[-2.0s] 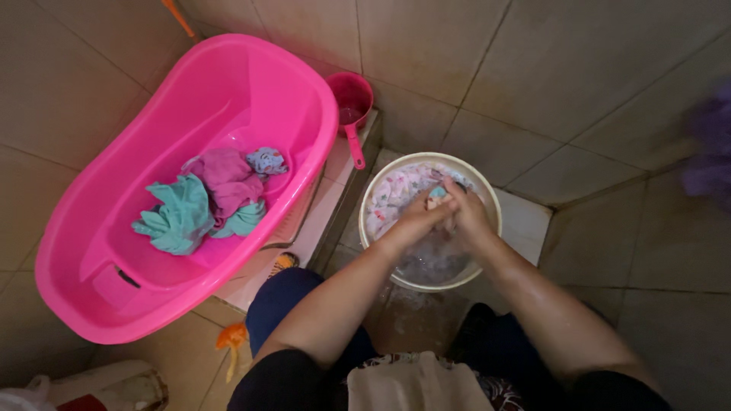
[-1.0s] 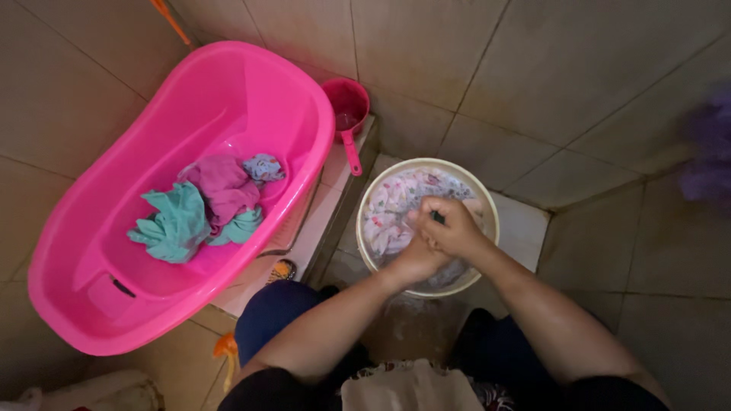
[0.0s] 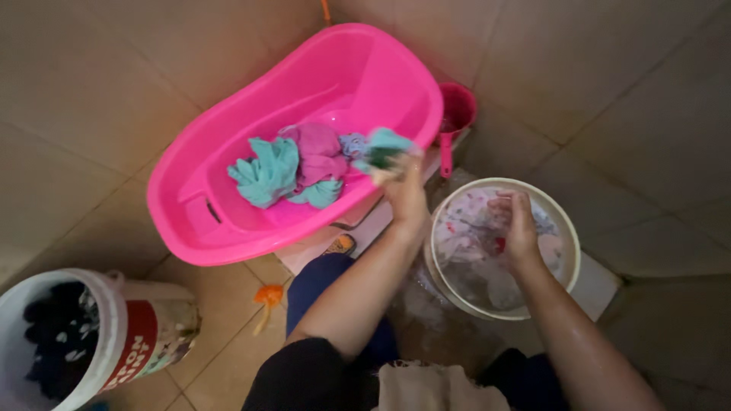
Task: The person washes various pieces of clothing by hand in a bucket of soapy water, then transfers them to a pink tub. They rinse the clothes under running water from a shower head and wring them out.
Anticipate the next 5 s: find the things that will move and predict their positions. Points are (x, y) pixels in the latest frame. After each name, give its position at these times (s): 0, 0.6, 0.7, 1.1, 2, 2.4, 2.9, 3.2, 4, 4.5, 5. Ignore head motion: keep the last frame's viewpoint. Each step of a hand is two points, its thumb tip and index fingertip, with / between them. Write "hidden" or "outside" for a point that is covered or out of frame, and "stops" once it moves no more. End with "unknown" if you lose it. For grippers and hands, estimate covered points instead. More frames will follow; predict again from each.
small peach and blue-green garment: (385, 156) (313, 197) stops
red garment with turquoise part: hidden hidden hidden (488, 275) (506, 246) (501, 251) (530, 232) (534, 216) (516, 237) (511, 236) (519, 251)
light pink patterned garment: (469, 225) (469, 225) (469, 225) (501, 221) (497, 210) (495, 210) (468, 216) stops
left hand: (416, 159)/(393, 154) (450, 181)/(449, 171) (455, 183)/(458, 175) (503, 234)/(505, 201) (496, 231)/(482, 187) (489, 225)/(480, 199) (501, 209)/(518, 214) (508, 208)/(518, 194) (532, 268)/(535, 254) (533, 261)/(526, 234) (518, 253)/(529, 273)
right hand: (518, 197)/(500, 196) (475, 271)/(477, 240) (477, 256)/(473, 246) (510, 235)/(511, 223) (497, 265)/(510, 225) (499, 266)/(503, 249) (538, 246)/(539, 225) (572, 215)/(557, 204) (521, 229)/(525, 225) (517, 219)/(524, 218) (525, 245)/(524, 227)

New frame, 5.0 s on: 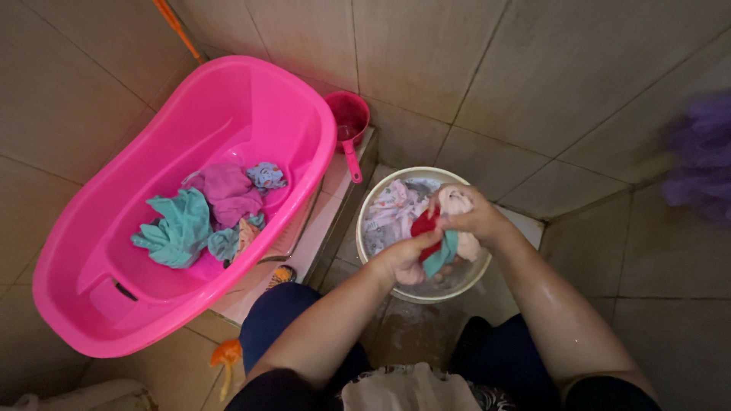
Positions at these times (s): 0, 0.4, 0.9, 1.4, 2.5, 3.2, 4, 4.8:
red garment with turquoise part: (435, 232) (420, 226) (398, 210) (238, 197) (257, 189) stops
pale yellow and blush garment: hidden hidden hidden hidden hidden hidden (438, 228) (430, 213)
light pink patterned garment: (394, 210) (394, 210) (394, 210) (394, 210) (411, 199) (407, 230) (403, 217) (387, 221)
left hand: (437, 233)/(453, 248) (449, 246)/(441, 218) (421, 213)/(408, 191) (309, 172)/(278, 180) (416, 209)/(401, 189) (396, 209)/(390, 197) (401, 201)/(396, 194) (415, 195)/(429, 194)
right hand: (435, 227)/(431, 209) (415, 215)/(416, 206) (389, 208)/(401, 186) (368, 228)/(377, 179) (423, 203)/(427, 165) (437, 274)/(436, 266) (433, 231)/(430, 224) (438, 188)/(417, 195)

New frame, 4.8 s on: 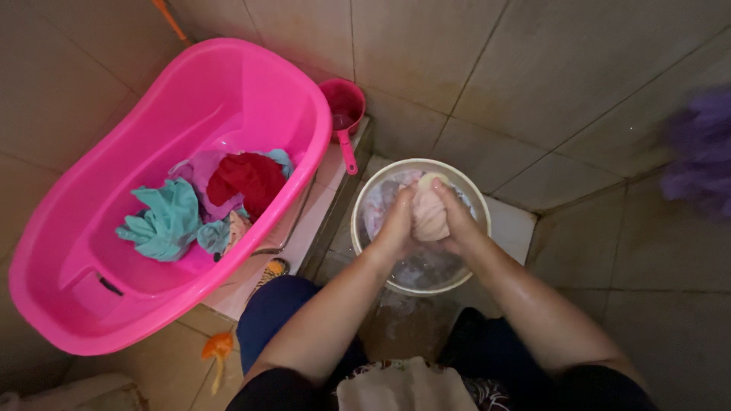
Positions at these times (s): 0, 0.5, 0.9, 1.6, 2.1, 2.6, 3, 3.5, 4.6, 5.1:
pale yellow and blush garment: (428, 207) (434, 205) (433, 204) (430, 218) (429, 201) (303, 149) (253, 141) stops
light pink patterned garment: (384, 209) (384, 209) (384, 209) (384, 209) (384, 209) (384, 209) (384, 209) (395, 235) (397, 185) (384, 194)
left hand: (413, 188)/(426, 186) (444, 232)/(447, 221) (450, 238)/(438, 221) (440, 238)/(453, 233) (447, 238)/(442, 226) (331, 161)/(325, 156) (372, 168)/(363, 160) (382, 178)/(378, 163) (413, 200)/(403, 175) (418, 216)/(412, 186)
right hand: (436, 180)/(415, 188) (420, 197)/(421, 188) (424, 200)/(426, 192) (423, 218)/(417, 192) (412, 197)/(420, 196) (426, 177)/(415, 162) (415, 233)/(413, 197) (413, 229)/(414, 216) (461, 176)/(465, 168) (454, 195)/(458, 190)

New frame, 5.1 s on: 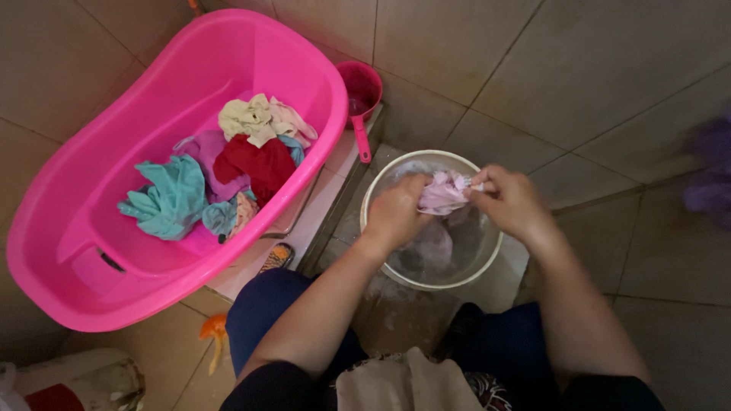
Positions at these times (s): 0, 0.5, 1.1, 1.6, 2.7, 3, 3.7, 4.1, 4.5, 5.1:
light pink patterned garment: (442, 195) (491, 213) (517, 196) (517, 196) (575, 213) (566, 205) (515, 197) (529, 197) (527, 202) (560, 211)
left hand: (433, 212)/(429, 180) (437, 223)/(436, 175) (438, 181)/(448, 159) (412, 148)/(433, 127) (431, 173)/(469, 172) (435, 181)/(461, 173) (406, 170)/(430, 154) (396, 164)/(422, 148) (453, 189)/(457, 174) (464, 220)/(463, 193)
right hand: (471, 193)/(475, 188) (493, 193)/(505, 186) (491, 227)/(504, 147) (448, 191)/(452, 171) (517, 178)/(484, 160) (508, 172)/(480, 158) (474, 176)/(438, 182) (497, 184)/(454, 168) (472, 174)/(454, 173) (461, 169)/(443, 171)

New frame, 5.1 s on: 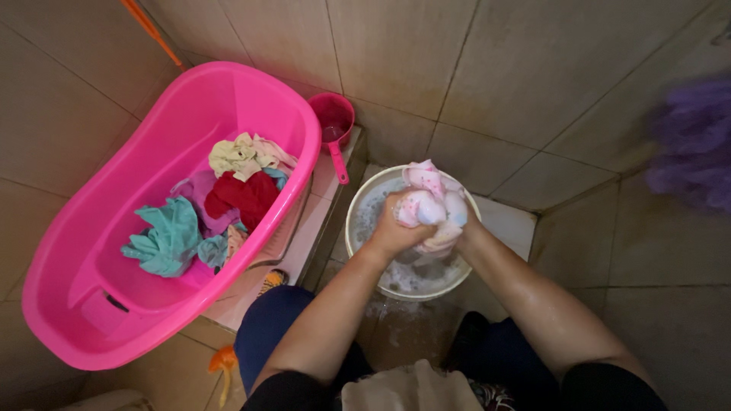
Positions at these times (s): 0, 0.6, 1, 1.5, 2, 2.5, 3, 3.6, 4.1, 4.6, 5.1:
light pink patterned garment: (432, 207) (437, 204) (452, 230) (436, 258) (431, 254) (457, 174) (402, 196) (427, 188) (451, 246) (430, 270) (438, 235)
left hand: (434, 228)/(431, 203) (440, 225)/(428, 170) (464, 282)/(464, 239) (458, 292)/(462, 289) (462, 283)/(457, 275) (433, 226)/(403, 171) (377, 172)/(411, 170) (422, 204)/(417, 167) (455, 272)/(461, 248) (456, 309)/(467, 304) (433, 258)/(441, 227)
right hand: (431, 180)/(415, 183) (462, 168)/(424, 167) (451, 214)/(428, 188) (406, 238)/(408, 227) (397, 237)/(402, 232) (486, 147)/(485, 148) (394, 259)/(412, 230) (451, 165)/(436, 163) (410, 220)/(401, 219) (394, 265)/(388, 262) (403, 200)/(392, 203)

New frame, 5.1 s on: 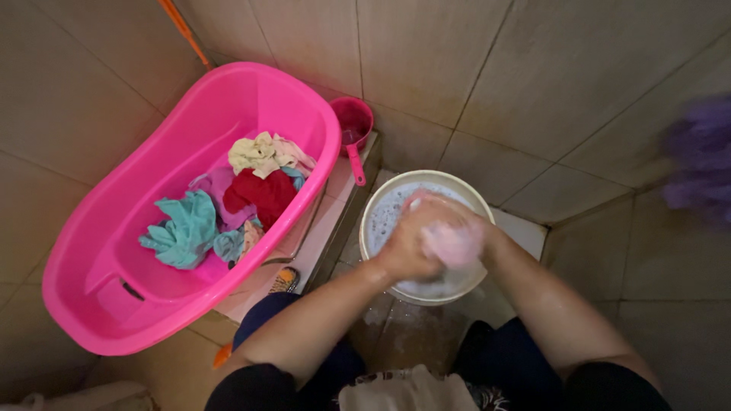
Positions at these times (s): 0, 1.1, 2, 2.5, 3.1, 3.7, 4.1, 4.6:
light pink patterned garment: (451, 240) (450, 247) (410, 252) (440, 248) (328, 182) (233, 205) stops
left hand: (450, 258)/(460, 228) (457, 286)/(477, 267) (456, 308)/(452, 303) (448, 296)/(459, 286) (287, 152)/(280, 142) (396, 240)/(389, 192) (378, 217)/(372, 174) (363, 200)/(356, 159)
right hand: (419, 203)/(407, 206) (441, 206)/(424, 216) (396, 253)/(399, 258) (414, 209)/(416, 220) (393, 208)/(371, 190) (414, 245)/(412, 224) (413, 258)/(411, 249) (434, 293)/(435, 285)

